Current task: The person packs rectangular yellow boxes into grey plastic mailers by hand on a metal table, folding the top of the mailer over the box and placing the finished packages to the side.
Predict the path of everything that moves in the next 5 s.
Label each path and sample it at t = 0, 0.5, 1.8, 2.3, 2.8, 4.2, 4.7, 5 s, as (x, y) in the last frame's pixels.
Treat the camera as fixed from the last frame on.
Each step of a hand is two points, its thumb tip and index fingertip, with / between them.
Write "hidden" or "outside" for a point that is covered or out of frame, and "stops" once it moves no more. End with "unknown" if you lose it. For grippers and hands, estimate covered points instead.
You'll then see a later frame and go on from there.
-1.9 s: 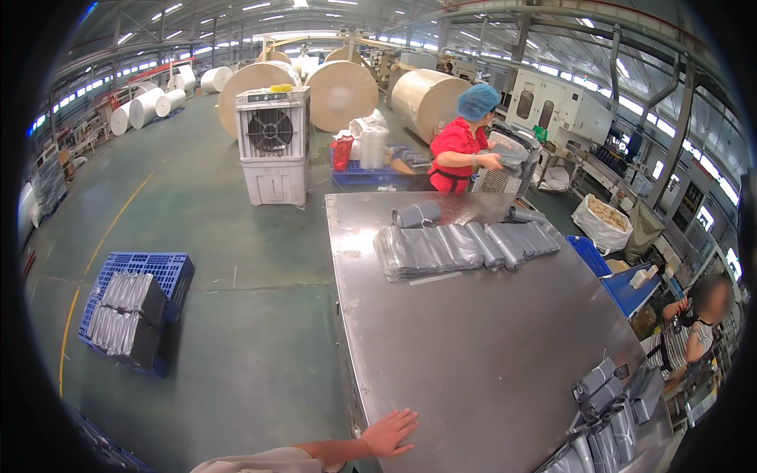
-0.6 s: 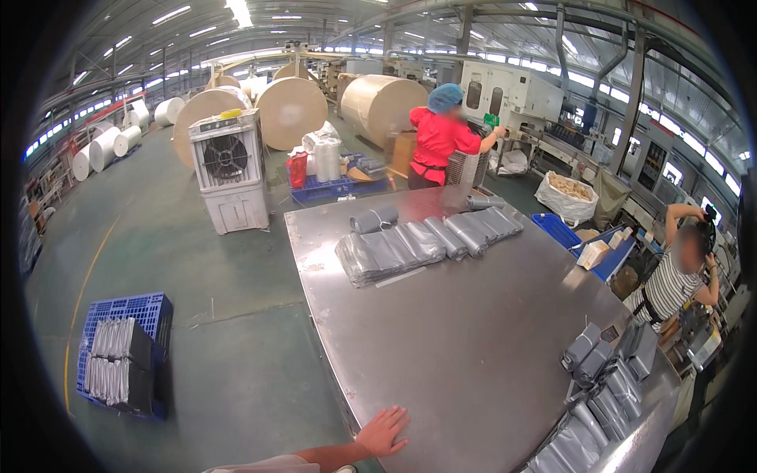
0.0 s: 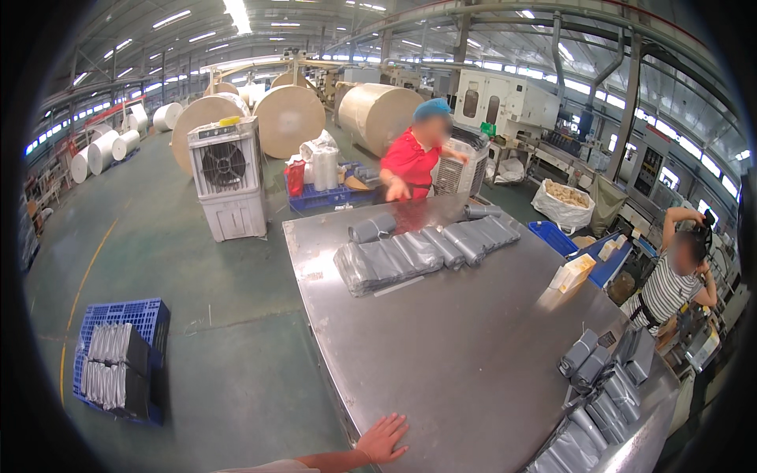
yellow floral box: (572, 274) (572, 274) (572, 274) (572, 274) (572, 274) (476, 397) outside outside
left hand: (407, 446)/(406, 425) (406, 448)/(405, 425) (412, 463)/(394, 420) (414, 454)/(411, 417) (400, 375)/(401, 351) (449, 380)/(452, 378) outside/(555, 465) outside

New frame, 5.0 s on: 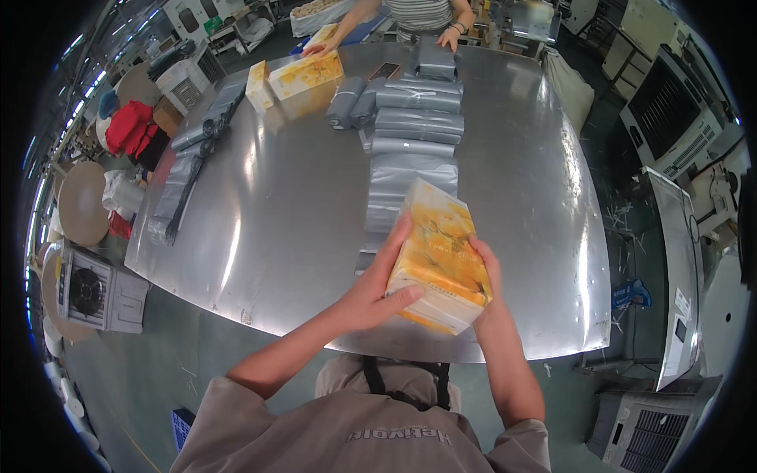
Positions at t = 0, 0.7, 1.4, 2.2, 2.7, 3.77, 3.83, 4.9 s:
yellow floral box: (438, 257) (527, 279) (506, 286) (468, 304) (475, 312) (420, 334) (421, 334) (418, 241)
grey plastic mailer: (396, 201) (411, 237) (412, 240) (410, 231) (412, 227) (422, 219) (423, 219) (417, 241)
left hand: (418, 285)/(412, 223) (387, 251)/(397, 242) (396, 232)/(396, 216) (396, 276)/(397, 263) (391, 257)/(396, 253) (389, 262)/(390, 248) (392, 265)/(392, 251) (379, 328)/(373, 333)
right hand: (472, 241)/(447, 234) (521, 279)/(555, 246) (517, 280)/(526, 267) (483, 301)/(487, 276) (487, 315)/(485, 289) (454, 289)/(461, 272) (455, 288)/(461, 272) (403, 325)/(407, 313)

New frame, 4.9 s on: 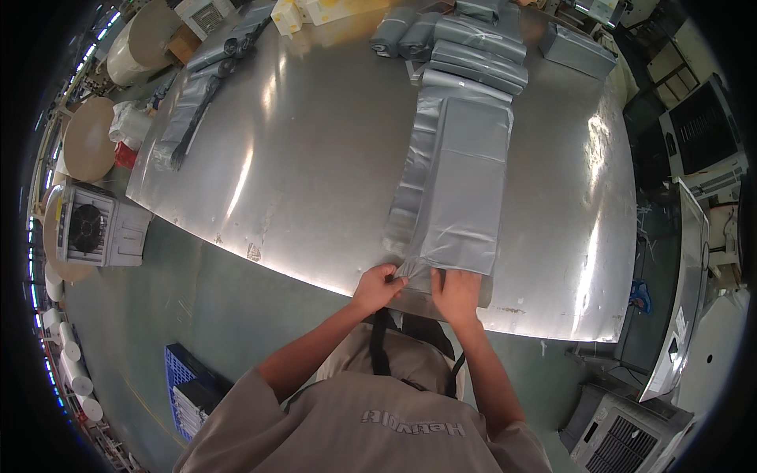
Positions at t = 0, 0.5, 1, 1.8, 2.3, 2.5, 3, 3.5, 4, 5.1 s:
grey plastic mailer: (461, 189) (454, 189) (457, 190) (459, 185) (464, 182) (462, 182) (461, 184) (502, 190) (597, 172) (602, 175)
left hand: (407, 279)/(398, 284) (392, 282)/(393, 282) (380, 280)/(382, 276) (390, 261)/(392, 258) (415, 228)/(415, 232) (414, 222)/(414, 231) (404, 228)/(411, 215) (443, 220)/(443, 210) (329, 232)/(325, 219) (332, 12)/outside
right hand: (435, 280)/(441, 267) (399, 276)/(406, 267) (474, 408)/(477, 401) (492, 281)/(493, 283) (499, 243)/(501, 261) (487, 239)/(486, 258) (488, 254)/(491, 238) (523, 233)/(537, 212) (610, 209)/(618, 173) (511, 282)/(536, 280)

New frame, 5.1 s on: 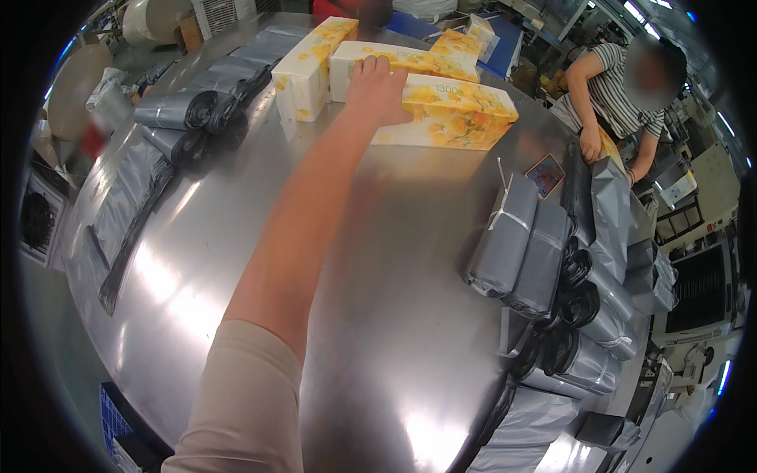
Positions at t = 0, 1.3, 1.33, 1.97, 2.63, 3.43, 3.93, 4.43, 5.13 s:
yellow floral box: (440, 112) hidden hidden outside outside outside outside outside outside
grey plastic mailer: (530, 438) (530, 438) (530, 438) (540, 452) outside (511, 452) (522, 470) outside outside
left hand: (400, 115)/(392, 69) outside outside (511, 469)/(505, 455) outside outside/(486, 472) outside outside outside

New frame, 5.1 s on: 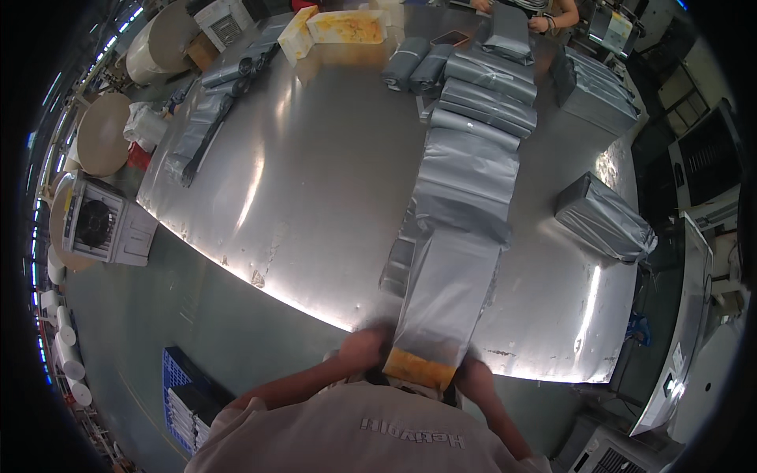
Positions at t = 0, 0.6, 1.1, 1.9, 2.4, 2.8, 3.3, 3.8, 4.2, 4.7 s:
yellow floral box: (422, 361) (469, 224) hidden hidden hidden hidden hidden hidden hidden hidden
grey plastic mailer: (450, 284) (462, 226) (446, 230) (449, 233) (453, 226) (459, 218) (469, 212) (475, 252) (603, 256) (597, 217)
left hand: (388, 334)/(390, 325) (408, 296)/(400, 288) (391, 307)/(390, 309) (398, 289)/(414, 291) (384, 291)/(381, 286) (416, 257)/(401, 259) (414, 253)/(418, 240) (418, 261)/(420, 250) (401, 241)/(403, 234) (293, 213)/(290, 210)
right hand: (459, 358)/(464, 347) (432, 301)/(442, 292) (395, 304)/(402, 294) (505, 341)/(497, 317) (473, 319)/(476, 320) (494, 278)/(495, 290) (492, 277)/(500, 266) (484, 273)/(499, 262) (594, 286)/(615, 244) (639, 238)/(636, 212)

